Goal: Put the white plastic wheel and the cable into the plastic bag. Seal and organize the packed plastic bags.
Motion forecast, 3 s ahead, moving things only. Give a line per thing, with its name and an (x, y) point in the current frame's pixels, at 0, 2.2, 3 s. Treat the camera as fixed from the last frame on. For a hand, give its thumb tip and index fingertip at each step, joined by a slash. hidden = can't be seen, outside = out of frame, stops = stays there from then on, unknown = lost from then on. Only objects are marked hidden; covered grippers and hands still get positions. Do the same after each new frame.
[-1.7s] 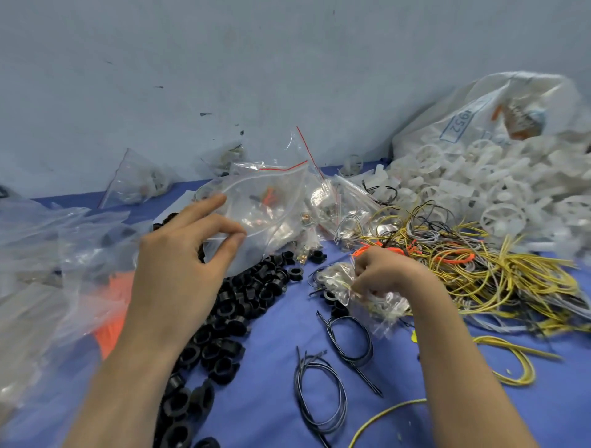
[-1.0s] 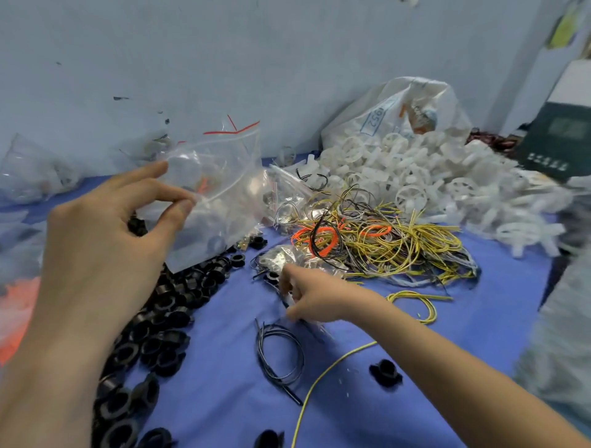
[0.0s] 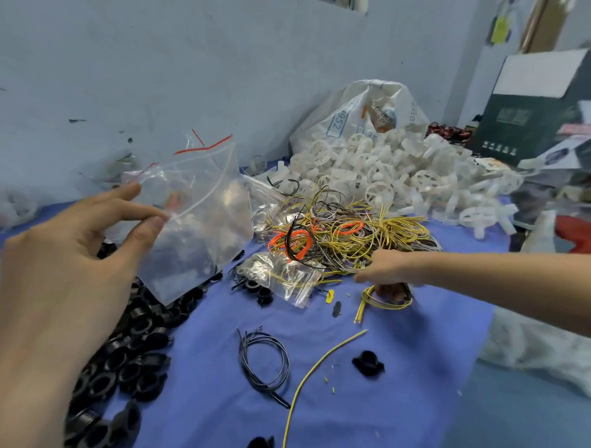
clear zip bag with red seal: (192, 220) (203, 248) (92, 254)
coiled yellow cable: (383, 299) (200, 285) (129, 261)
small packet of metal parts: hidden (212, 165) (169, 227)
left hand: (147, 213)/(159, 210) (209, 233)/(206, 228) outside
right hand: (359, 285)/(381, 288) (211, 227)/(197, 235) (167, 233)/(192, 237)

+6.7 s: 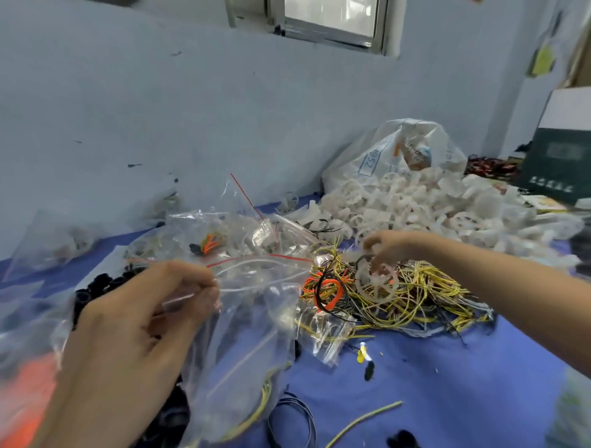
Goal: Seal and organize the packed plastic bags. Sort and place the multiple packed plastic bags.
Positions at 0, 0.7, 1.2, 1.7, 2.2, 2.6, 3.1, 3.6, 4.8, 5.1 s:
clear zip bag with red seal: (248, 346) (240, 339) (231, 342) (201, 324) (208, 329) (211, 323) (230, 311) (237, 315) (251, 340) (248, 340)
coiled yellow cable: (254, 411) (244, 408) (229, 418) (185, 406) (178, 415) (177, 413) (238, 392) (249, 396) hidden hidden
white plastic wheel: (375, 277) (358, 257) (343, 224) (208, 285) (201, 381) (199, 380) (248, 368) (256, 377) (253, 387) (252, 385)
white plastic wheel: hidden (346, 231) (342, 202) (213, 186) (219, 233) (209, 324) (225, 342) (219, 355) (222, 362) (221, 360)
left hand: (205, 292)/(209, 275) (208, 289)/(210, 279) (205, 287)/(212, 285) (180, 281)/(198, 284) (192, 282)/(207, 289) (192, 279)/(206, 289) (166, 275)/(173, 281) (166, 303)/(168, 273) (213, 298)/(217, 244) (207, 294)/(206, 243)
right hand: (368, 272)/(363, 260) (370, 250)/(357, 240) (358, 227)/(359, 216) (230, 235)/(247, 201) (247, 231)/(247, 238) (277, 269)/(223, 254) (278, 243)/(270, 235) (300, 244)/(293, 239) (210, 298)/(208, 294) (209, 298)/(210, 291)

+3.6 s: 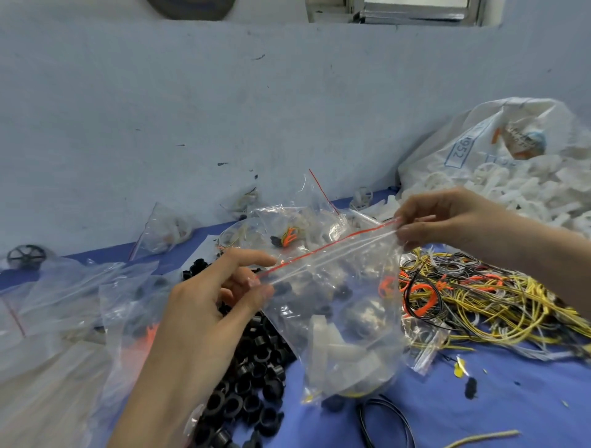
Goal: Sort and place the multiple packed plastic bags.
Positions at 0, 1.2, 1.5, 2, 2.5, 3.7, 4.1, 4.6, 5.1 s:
clear zip bag with red seal: (340, 309) (361, 336) (359, 335) (359, 335) (358, 334) (355, 340) (346, 338) (346, 335) (329, 360)
white plastic wheel: (362, 374) (367, 384) (366, 383) (367, 384) (365, 382) (357, 394) (350, 393) (347, 392) (337, 408)
white plastic wheel: (323, 346) (334, 354) (334, 351) (332, 353) (330, 353) (327, 366) (316, 370) (313, 370) (300, 392)
small packet of metal parts: (368, 317) (369, 318) (371, 319) (369, 318) (367, 319) (378, 322) (374, 320) (375, 317) hidden
left hand: (276, 290)/(280, 262) (318, 290)/(333, 237) (316, 286)/(323, 235) (321, 284)/(309, 296) (318, 286)/(302, 301) (328, 298)/(303, 320) (311, 298)/(293, 320) (307, 297)/(284, 319) (312, 307)/(308, 316)
right hand: (403, 241)/(393, 236) (316, 290)/(317, 286) (315, 290)/(318, 283) (320, 289)/(326, 282) (331, 281)/(358, 277) (339, 293)/(383, 290) (357, 278)/(401, 281) (369, 268)/(396, 275) (327, 298)/(364, 305)

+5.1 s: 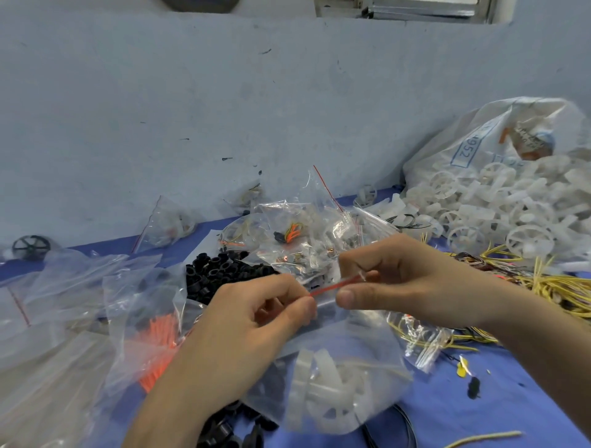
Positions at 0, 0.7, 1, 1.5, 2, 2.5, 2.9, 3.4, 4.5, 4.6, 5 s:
clear zip bag with red seal: (332, 356) (342, 362) (334, 356) (319, 343) (297, 158) (271, 208) stops
clear zip bag with red seal: hidden hidden hidden (136, 299) (136, 299) (154, 306) (208, 279) (259, 300) (348, 362) (346, 361) (261, 330)
black plastic ring cap: hidden hidden hidden hidden hidden hidden (278, 391) (332, 334) (333, 376) (335, 374) (268, 344)
left hand: (318, 302)/(314, 310) (345, 300)/(332, 321) (308, 307)/(286, 331) (251, 258)/(262, 273) (191, 342)/(173, 310) (189, 331)/(189, 315) (197, 293)/(192, 257) (223, 272)/(231, 272) (320, 309)/(312, 315) (314, 312)/(306, 315) (215, 297)/(217, 295)
right hand: (333, 293)/(370, 300) (334, 295)/(343, 313) (351, 286)/(337, 299) (346, 326)/(353, 349) (322, 169)/(321, 189) (323, 342)/(314, 336) (276, 398)/(259, 373) (328, 332)/(316, 335) (318, 369)/(311, 334) (315, 357)/(310, 326) (353, 276)/(334, 267)

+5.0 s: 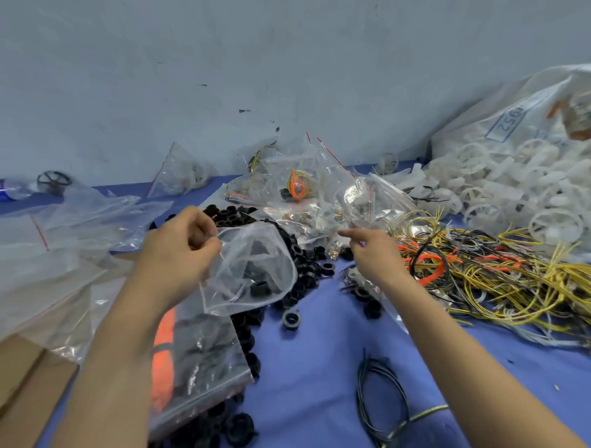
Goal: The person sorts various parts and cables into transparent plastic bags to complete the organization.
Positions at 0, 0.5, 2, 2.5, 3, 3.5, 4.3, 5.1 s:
clear zip bag with red seal: (248, 268) (235, 263) (313, 240) (315, 258) (314, 262) (324, 281) (315, 295) (294, 280)
orange and black cable coils: (428, 267) (428, 267) (428, 267) (427, 266) (428, 230) (333, 252) (279, 206) (518, 202)
small packet of metal parts: (340, 242) (345, 231) (276, 258) (270, 296) (270, 295) (279, 301) (293, 309) (271, 315)
left hand: (213, 239)/(213, 236) (208, 240)/(207, 239) (277, 238)/(324, 204) (264, 227)/(297, 201) (262, 229)/(299, 209) (333, 225)/(336, 247) (272, 209)/(299, 229) (261, 222)/(282, 214)
right hand: (356, 239)/(338, 228) (347, 231)/(340, 248) (277, 257)/(267, 257) (429, 271)/(424, 248) (425, 218)/(423, 220) (321, 228)/(312, 217) (288, 214)/(265, 193) (536, 173)/(565, 145)

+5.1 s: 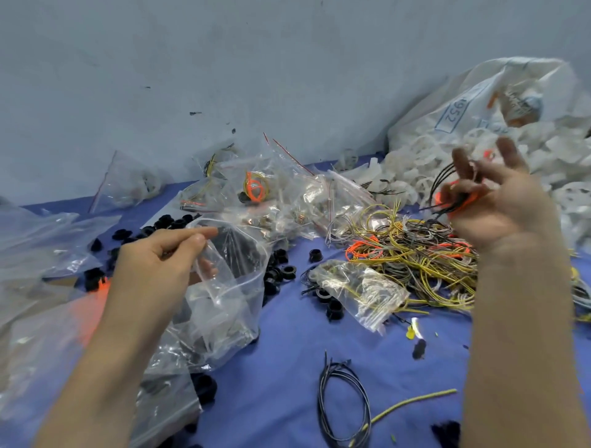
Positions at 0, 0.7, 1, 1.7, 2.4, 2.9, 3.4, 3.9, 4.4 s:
clear zip bag with red seal: (220, 300) (213, 298) (216, 299) (223, 299) (228, 315) (252, 265) (254, 284) (216, 289) (205, 280)
orange and black cable coils: (457, 191) (403, 197) (408, 225) (418, 284) (275, 246) (257, 273) (247, 287) (219, 292) (176, 304)
coiled yellow cable: hidden (376, 219) (380, 223) (360, 227) (316, 234) (275, 262) (249, 279) (212, 286) (204, 290)
looped yellow wire: hidden (382, 297) (368, 307) (372, 311) stops
small shiny plastic packet: (362, 292) (362, 292) (362, 292) (362, 292) (362, 292) (362, 292) (362, 292) (362, 292) (305, 283)
small packet of metal parts: (217, 334) (213, 329) (211, 336) (213, 339) (214, 359) hidden hidden hidden hidden
left hand: (200, 233)/(221, 223) (196, 245)/(221, 221) (201, 243)/(229, 226) (210, 243)/(241, 226) (241, 246)/(233, 265) (248, 258)/(273, 249) (225, 238)/(239, 236) (169, 219)/(164, 207) (189, 223)/(199, 202)
right hand: (471, 161)/(494, 132) (378, 211)/(377, 223) (398, 230)/(401, 235) (412, 303)/(381, 282) (281, 222)/(254, 205) unknown

